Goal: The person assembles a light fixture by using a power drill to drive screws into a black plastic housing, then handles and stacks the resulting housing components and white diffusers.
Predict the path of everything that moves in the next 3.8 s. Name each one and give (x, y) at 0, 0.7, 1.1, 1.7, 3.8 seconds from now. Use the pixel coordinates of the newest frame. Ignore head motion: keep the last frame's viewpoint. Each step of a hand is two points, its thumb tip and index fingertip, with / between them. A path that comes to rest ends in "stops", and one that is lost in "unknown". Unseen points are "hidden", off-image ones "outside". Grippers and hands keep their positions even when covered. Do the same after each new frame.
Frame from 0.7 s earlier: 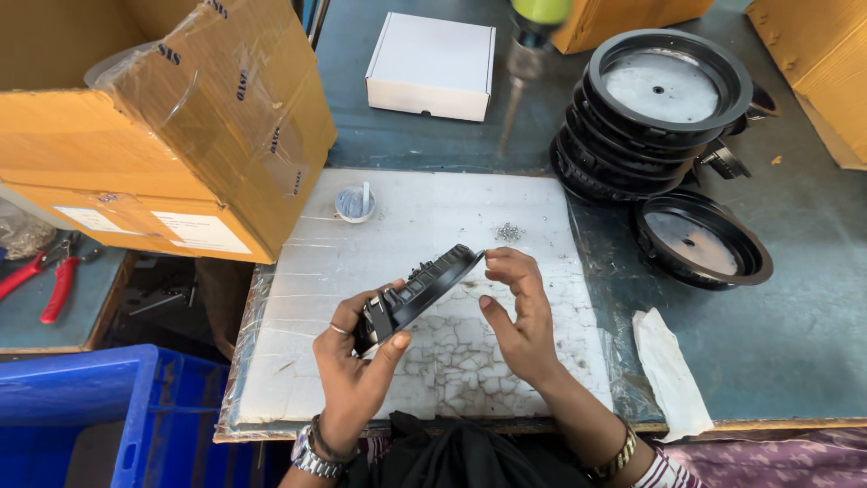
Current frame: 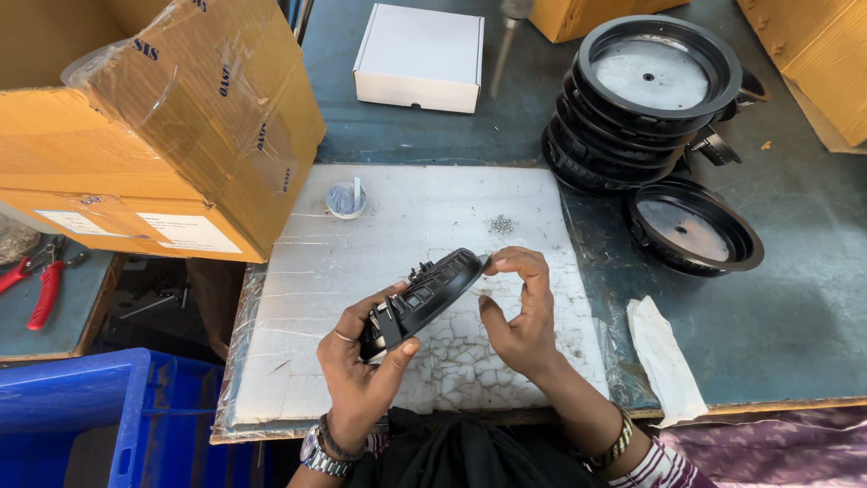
black round housing with metal plate: (424, 297) (353, 280) (390, 292) (540, 328) hidden
white diffuser disc: hidden (391, 289) (45, 57) hidden hidden
black round housing with white diffuser: hidden (758, 282) (758, 282) (758, 282) (667, 304)
left hand: (419, 338)/(391, 299) (287, 295)/(310, 278) (344, 306)/(323, 275) (432, 344)/(435, 291) (487, 337)/(474, 270)
right hand: (486, 302)/(497, 265) (472, 289)/(471, 270) (178, 61)/(184, 34) (587, 296)/(576, 249) (793, 345)/(856, 330)

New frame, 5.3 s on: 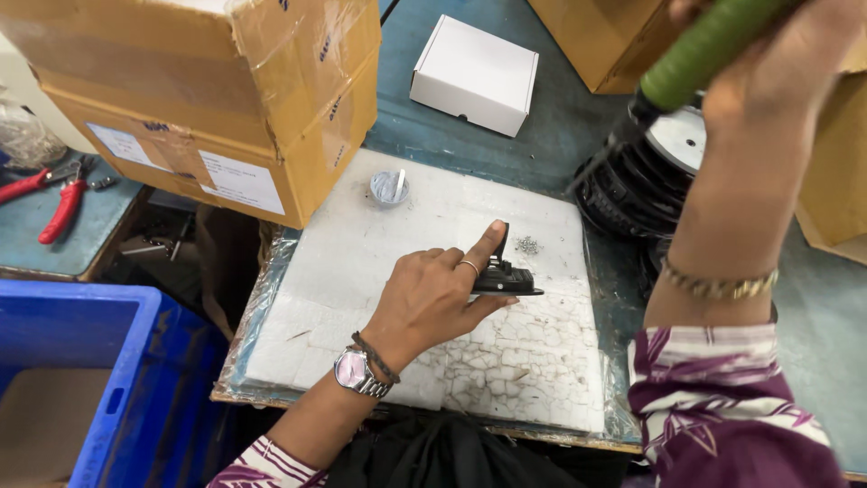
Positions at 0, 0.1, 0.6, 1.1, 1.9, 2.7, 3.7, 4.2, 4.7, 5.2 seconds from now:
black round housing with white diffuser: (485, 281) (487, 281) (491, 283) (494, 277) (499, 274) (489, 266) (449, 241) (471, 304) (492, 310) (496, 306)
green power drill: (698, 57) (714, 96) (712, 264) (715, 267) (732, 271) (733, 121) (520, 55) (520, 55) (520, 55) (713, 106)
left hand: (510, 304)/(496, 218) (510, 303)/(499, 219) (511, 305)/(504, 222) (520, 299)/(504, 221) (527, 296)/(512, 215) (509, 287)/(492, 212) (401, 243)/(365, 200) (480, 327)/(488, 248) (508, 338)/(493, 250) (521, 334)/(515, 242)
right hand: outside outside/(803, 29) (845, 336)/(837, 307) outside/(839, 285) outside/(836, 272) (696, 146)/(668, 128) (513, 269)/(519, 218) (478, 332)/(494, 287) (541, 227)/(534, 242) outside/(788, 28)

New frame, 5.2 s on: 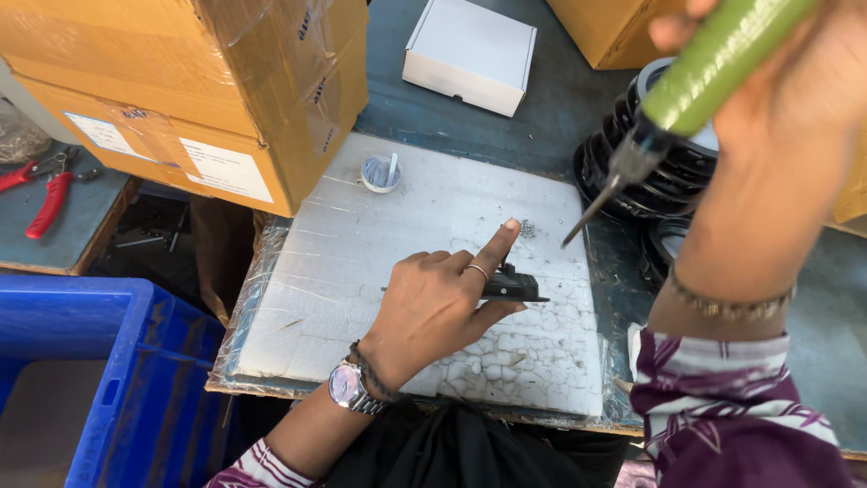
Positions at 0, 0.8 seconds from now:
green power drill: (711, 68) (733, 263)
right hand: outside (866, 281)/(837, 289)

